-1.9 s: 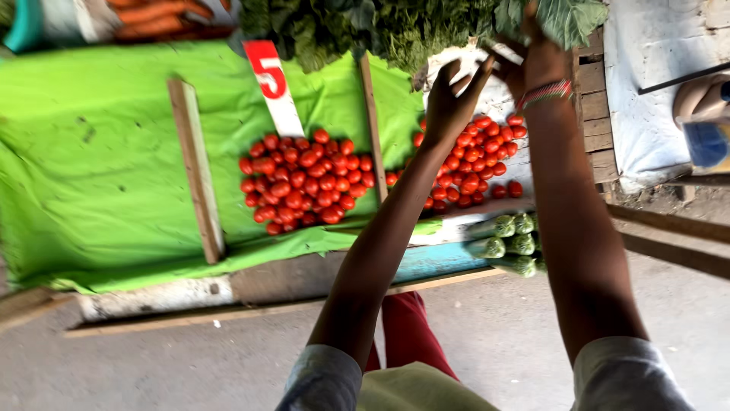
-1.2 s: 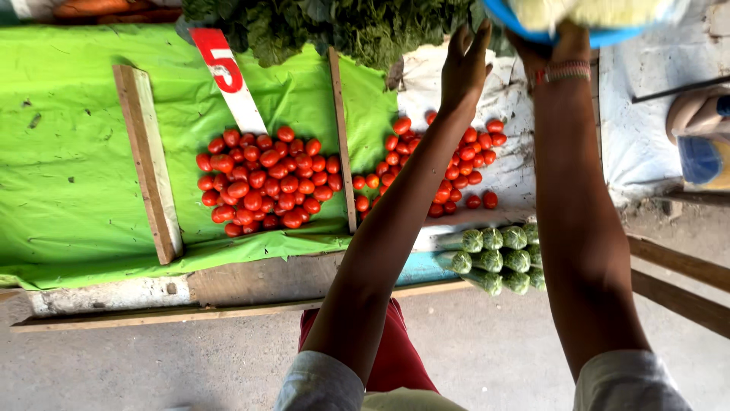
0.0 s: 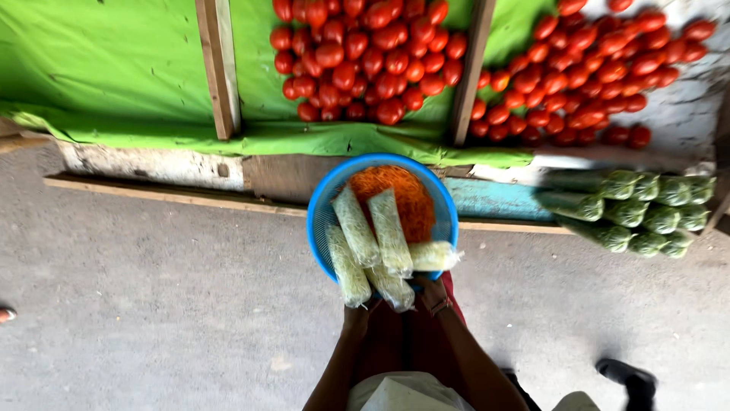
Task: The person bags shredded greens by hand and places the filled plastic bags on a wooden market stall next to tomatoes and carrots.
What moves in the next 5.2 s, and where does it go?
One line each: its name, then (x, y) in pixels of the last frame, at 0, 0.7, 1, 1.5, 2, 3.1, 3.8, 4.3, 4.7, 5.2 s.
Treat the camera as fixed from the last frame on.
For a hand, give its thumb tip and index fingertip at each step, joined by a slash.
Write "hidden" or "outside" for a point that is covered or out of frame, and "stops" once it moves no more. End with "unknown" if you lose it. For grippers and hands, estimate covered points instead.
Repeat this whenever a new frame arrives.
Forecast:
bag of shredded cabbage: (390, 232) (387, 220) (389, 224) (404, 208) (488, 241) (567, 183) (575, 184) stops
bag of shredded cabbage: (431, 256) (427, 229) (426, 230) (426, 230) (426, 230) (426, 230) (429, 230) (444, 220) (483, 240) (496, 229)
bag of shredded cabbage: (391, 287) (401, 265) (409, 262) stops
bag of shredded cabbage: (347, 268) (360, 257) stops
left hand: (370, 287)/(366, 277) (340, 268)/(334, 255) (392, 216)/(409, 206) (397, 230)/(407, 192) (500, 259)/(483, 220) (553, 224)/(534, 192) (440, 249)/(425, 215) (462, 225)/(436, 198) (446, 211)/(435, 195) (512, 247)/(497, 211)
right hand: (412, 273)/(415, 253) (423, 251)/(433, 229) (449, 255)/(460, 242) (456, 262)/(461, 249) (531, 262)/(538, 245) (552, 198)/(574, 169) (489, 243)/(511, 223) (431, 251)/(471, 213) (503, 237)/(476, 228) (481, 255)/(516, 222)

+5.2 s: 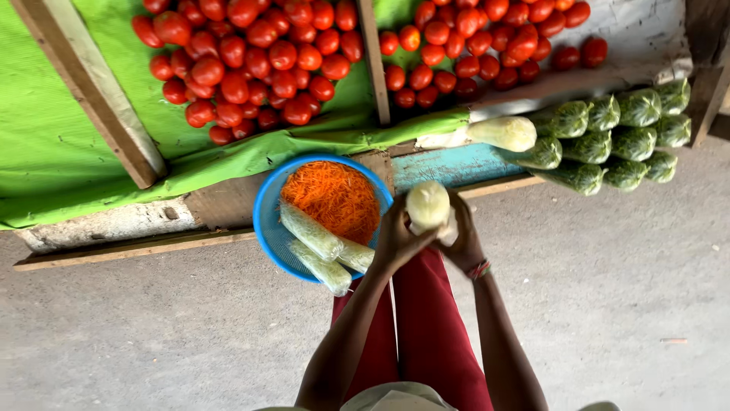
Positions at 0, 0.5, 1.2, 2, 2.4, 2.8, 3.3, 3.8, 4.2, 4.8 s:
bag of shredded cabbage: (429, 208) (449, 164) (478, 140) stops
bag of shredded cabbage: (310, 231) (310, 231) (310, 231) (310, 231) (312, 232) (304, 224) (357, 215) (334, 235) (322, 248) (498, 216)
left hand: (441, 227)/(419, 190) (466, 176)/(438, 151) (481, 151)/(473, 120) (370, 210)/(356, 190) (324, 237)/(333, 224) (298, 236)/(295, 199) (333, 195)/(359, 184) (311, 219)/(341, 206) (298, 236)/(330, 225) (500, 239)/(491, 193)
right hand: (425, 237)/(451, 194) (428, 230)/(434, 215) (463, 208)/(468, 195) (398, 234)/(400, 219) (363, 251)/(366, 235) (370, 250)/(370, 233) (393, 243)/(425, 215) (394, 276)/(386, 247) (374, 277)/(362, 259) (475, 228)/(504, 213)

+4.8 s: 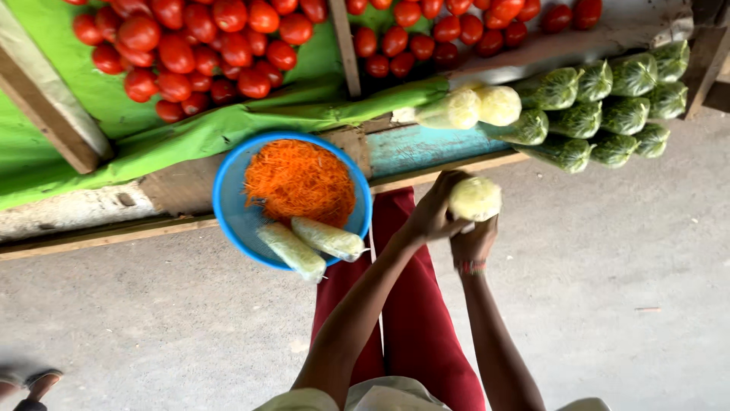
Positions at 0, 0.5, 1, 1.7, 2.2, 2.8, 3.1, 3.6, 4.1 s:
bag of shredded cabbage: (474, 200) (482, 143) stops
bag of shredded cabbage: (327, 239) (327, 239) (327, 239) (331, 241) (323, 192) (376, 172) (446, 159) (453, 146) (444, 145)
left hand: (477, 223)/(468, 174) (486, 187)/(458, 149) (460, 212)/(443, 184) (333, 253)/(346, 223) (298, 169)/(330, 163) (395, 182)/(360, 159) (455, 176)/(439, 138) (461, 160)/(435, 128) (395, 201)/(367, 176)
right hand: (452, 211)/(483, 195) (457, 147)/(492, 139) (461, 151)/(506, 142) (396, 229)/(405, 216) (413, 212)/(401, 192) (395, 242)/(409, 222) (422, 217)/(435, 200) (486, 153)/(490, 140) (423, 203)/(420, 192)

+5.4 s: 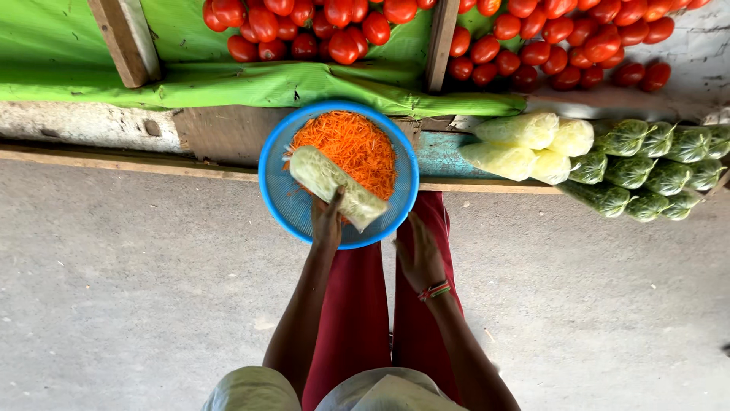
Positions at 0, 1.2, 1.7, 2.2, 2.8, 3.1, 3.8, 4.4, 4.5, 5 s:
blue colander of grated carrot: (339, 175) (339, 175) (339, 175) (339, 189) (309, 266) (260, 320) outside outside outside outside
bag of shredded cabbage: (336, 188) (526, 189) (521, 186) (521, 186) (521, 186) (521, 186) hidden hidden hidden hidden
left hand: (342, 188)/(328, 174) (510, 208)/(502, 177) (437, 204)/(433, 196) (367, 232)/(353, 227) (281, 297)/(282, 286) (234, 344)/(231, 319) outside outside outside outside
right hand: (394, 239)/(412, 208) (505, 192)/(543, 179) (492, 217)/(544, 198) (453, 252)/(459, 230) (377, 252)/(414, 210) (152, 246)/(165, 209) outside outside outside outside

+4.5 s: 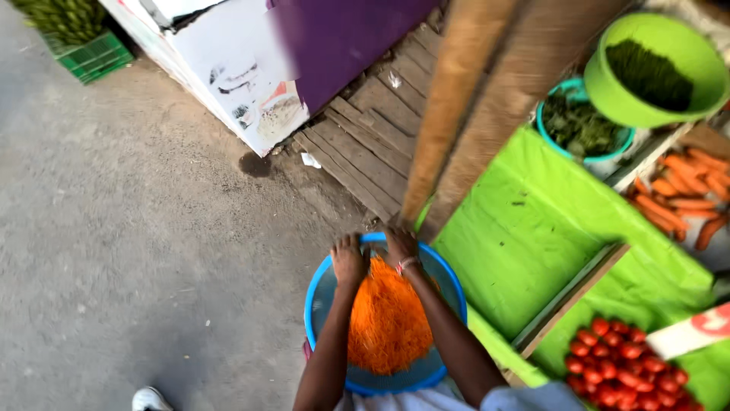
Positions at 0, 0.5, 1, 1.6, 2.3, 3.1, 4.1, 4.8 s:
blue colander of grated carrot: (386, 315) (322, 240) (344, 152) (410, 104) (478, 35) outside outside outside
left hand: (371, 246)/(359, 237) (330, 175)/(322, 166) (356, 96)/(353, 83) (434, 66)/(438, 50) outside outside outside outside/(726, 23)
right hand: (374, 248)/(384, 230) (335, 184)/(348, 173) (362, 105)/(375, 94) (439, 70)/(457, 66) (527, 34)/(540, 40) (618, 31)/(614, 37) outside outside

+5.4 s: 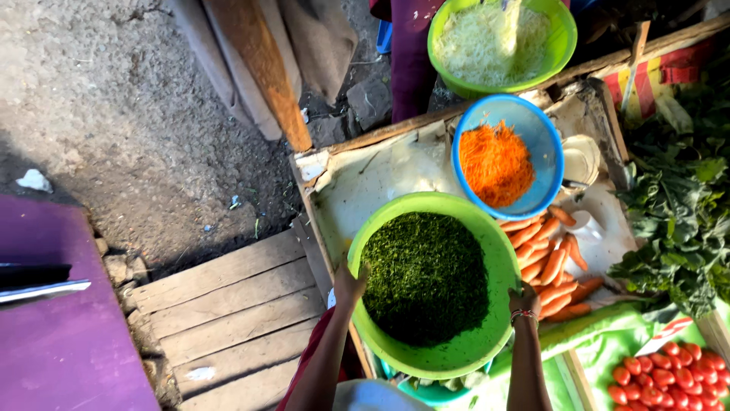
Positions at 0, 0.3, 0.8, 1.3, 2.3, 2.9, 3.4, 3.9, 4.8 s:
green basin of shredded dark greens: (433, 285) (414, 306) (356, 338) (381, 340) (402, 338) (408, 322) stops
empty clear plastic bag: (413, 169) (413, 169) (413, 169) (413, 169) (413, 169) (405, 194) (368, 219) (365, 242) (381, 217)
left hand: (368, 265)/(348, 254) (338, 286)/(319, 280) (281, 336)/(262, 332) (311, 335)/(294, 329) (358, 318)/(330, 297) (357, 260)/(349, 246) (359, 217)/(358, 212) (358, 250)/(358, 240) (352, 201)/(350, 190)
right hand: (507, 280)/(520, 272) (498, 311)/(511, 303) (439, 330)/(452, 320) (460, 330)/(478, 323) (449, 309)/(454, 303) (422, 175)/(421, 164) (373, 254)/(365, 245) (372, 242)/(379, 236) (411, 232)/(407, 227)

